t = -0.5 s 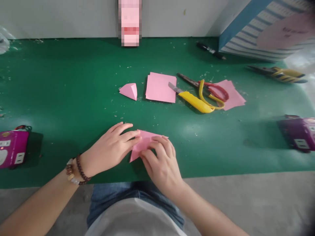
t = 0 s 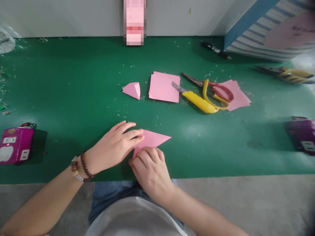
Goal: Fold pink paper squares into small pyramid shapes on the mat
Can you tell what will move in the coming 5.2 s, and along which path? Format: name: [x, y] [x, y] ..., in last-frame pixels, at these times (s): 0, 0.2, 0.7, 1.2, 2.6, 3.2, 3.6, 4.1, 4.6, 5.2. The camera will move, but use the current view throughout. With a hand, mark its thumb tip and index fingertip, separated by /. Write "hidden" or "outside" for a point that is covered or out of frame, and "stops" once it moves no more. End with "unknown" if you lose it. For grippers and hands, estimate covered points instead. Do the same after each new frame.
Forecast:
creased pink paper square: [148, 142] [147, 142] [146, 143] [148, 149] [147, 148] [147, 138] stops
left hand: [132, 142]/[143, 139] [135, 144]/[144, 139] [132, 151]/[144, 140] [144, 148]/[153, 141] [132, 152]/[133, 158] [138, 145]/[141, 144] [136, 145]/[149, 141] [136, 144]/[147, 138] [134, 145]/[148, 137] [138, 141]/[149, 134]
right hand: [132, 160]/[133, 165] [138, 159]/[136, 157] [164, 144]/[163, 139] [163, 153]/[163, 160] [166, 148]/[156, 151] [160, 136]/[154, 136] [160, 135]/[152, 135] [159, 134]/[152, 134] [159, 133]/[152, 133] [160, 137]/[154, 135]

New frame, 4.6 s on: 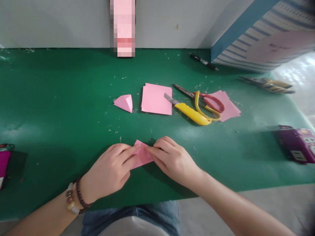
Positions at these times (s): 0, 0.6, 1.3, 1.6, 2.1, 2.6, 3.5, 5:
left hand: [127, 164]/[141, 154] [131, 160]/[142, 152] [134, 163]/[139, 158] [134, 162]/[138, 158] [135, 163]/[138, 158] [134, 162]/[139, 157] [130, 163]/[142, 156] [126, 163]/[134, 165]
right hand: [153, 151]/[145, 150] [154, 155]/[148, 152] [143, 178]/[136, 165] [157, 169]/[152, 163] [153, 156]/[153, 158] [157, 154]/[163, 136] [155, 157]/[151, 142] [127, 169]/[134, 144]

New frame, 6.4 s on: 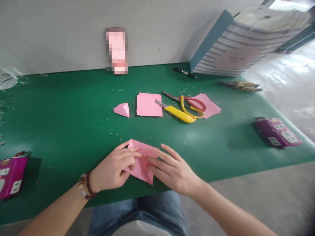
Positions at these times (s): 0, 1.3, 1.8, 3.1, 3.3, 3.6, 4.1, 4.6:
creased pink paper square: [142, 161] [144, 155] [142, 153] stops
left hand: [127, 166]/[131, 173] [134, 163]/[136, 166] [135, 155]/[139, 150] [135, 167]/[141, 158] [135, 167]/[141, 158] [134, 168]/[141, 159] [132, 163]/[143, 155] [135, 159]/[140, 151]
right hand: [156, 171]/[150, 169] [154, 171]/[152, 162] [155, 148]/[150, 147] [149, 143]/[145, 144] [149, 143]/[145, 144] [150, 143]/[146, 143] [150, 144]/[145, 144] [150, 175]/[140, 173]

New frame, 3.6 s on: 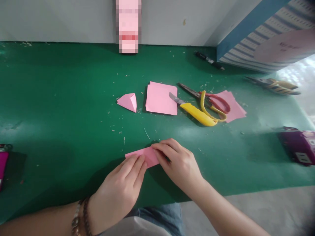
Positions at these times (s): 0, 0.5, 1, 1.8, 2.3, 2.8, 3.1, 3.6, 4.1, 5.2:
creased pink paper square: [145, 157] [145, 158] [147, 157] [145, 158] [145, 159] [145, 159] [146, 158] [145, 159] [147, 153] [153, 160]
left hand: [139, 178]/[146, 164] [137, 171]/[150, 162] [140, 166]/[146, 158] [138, 165]/[143, 162] [130, 161]/[145, 157] [129, 161]/[142, 159] [131, 161]/[143, 157] [137, 164]/[143, 161] [133, 154]/[144, 154] [138, 169]/[139, 171]
right hand: [159, 148]/[153, 146] [159, 148]/[152, 146] [157, 187]/[144, 183] [156, 161]/[156, 168] [168, 159]/[168, 162] [146, 167]/[144, 173] [133, 170]/[129, 171] [160, 158]/[160, 146] [164, 159]/[166, 160] [169, 168]/[164, 165]

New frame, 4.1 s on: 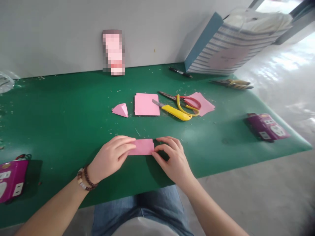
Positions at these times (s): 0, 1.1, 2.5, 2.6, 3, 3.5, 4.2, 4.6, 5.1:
creased pink paper square: [139, 147] [144, 151] stops
left hand: [128, 148]/[136, 146] [133, 160]/[134, 161] [133, 154]/[140, 150] [133, 154]/[140, 151] [134, 154]/[139, 151] [130, 156]/[142, 147] [138, 156]/[141, 151] [137, 155]/[140, 150] [135, 155]/[141, 148]
right hand: [153, 150]/[155, 151] [156, 156]/[153, 154] [153, 147]/[145, 145] [153, 147]/[145, 145] [153, 146]/[147, 145] [151, 147]/[147, 145] [147, 164]/[145, 165] [148, 180]/[146, 172] [163, 170]/[162, 164]

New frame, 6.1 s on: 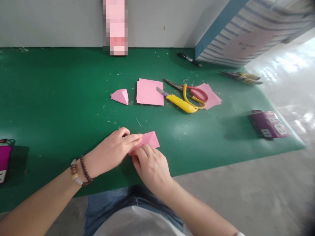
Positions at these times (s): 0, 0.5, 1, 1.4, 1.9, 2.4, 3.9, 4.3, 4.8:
creased pink paper square: [143, 143] [142, 143] [142, 142] [142, 143] [149, 142] [151, 146] [144, 137] stops
left hand: [133, 145]/[142, 140] [136, 149]/[141, 142] [134, 150]/[142, 141] [134, 151]/[143, 140] [134, 146]/[146, 138] [138, 147]/[141, 151] [136, 151]/[144, 148] stops
right hand: [136, 151]/[135, 157] [157, 165]/[157, 163] [166, 161]/[169, 159] [157, 154]/[158, 149] [163, 147]/[165, 148] [164, 150]/[161, 154] [151, 146]/[148, 146] stops

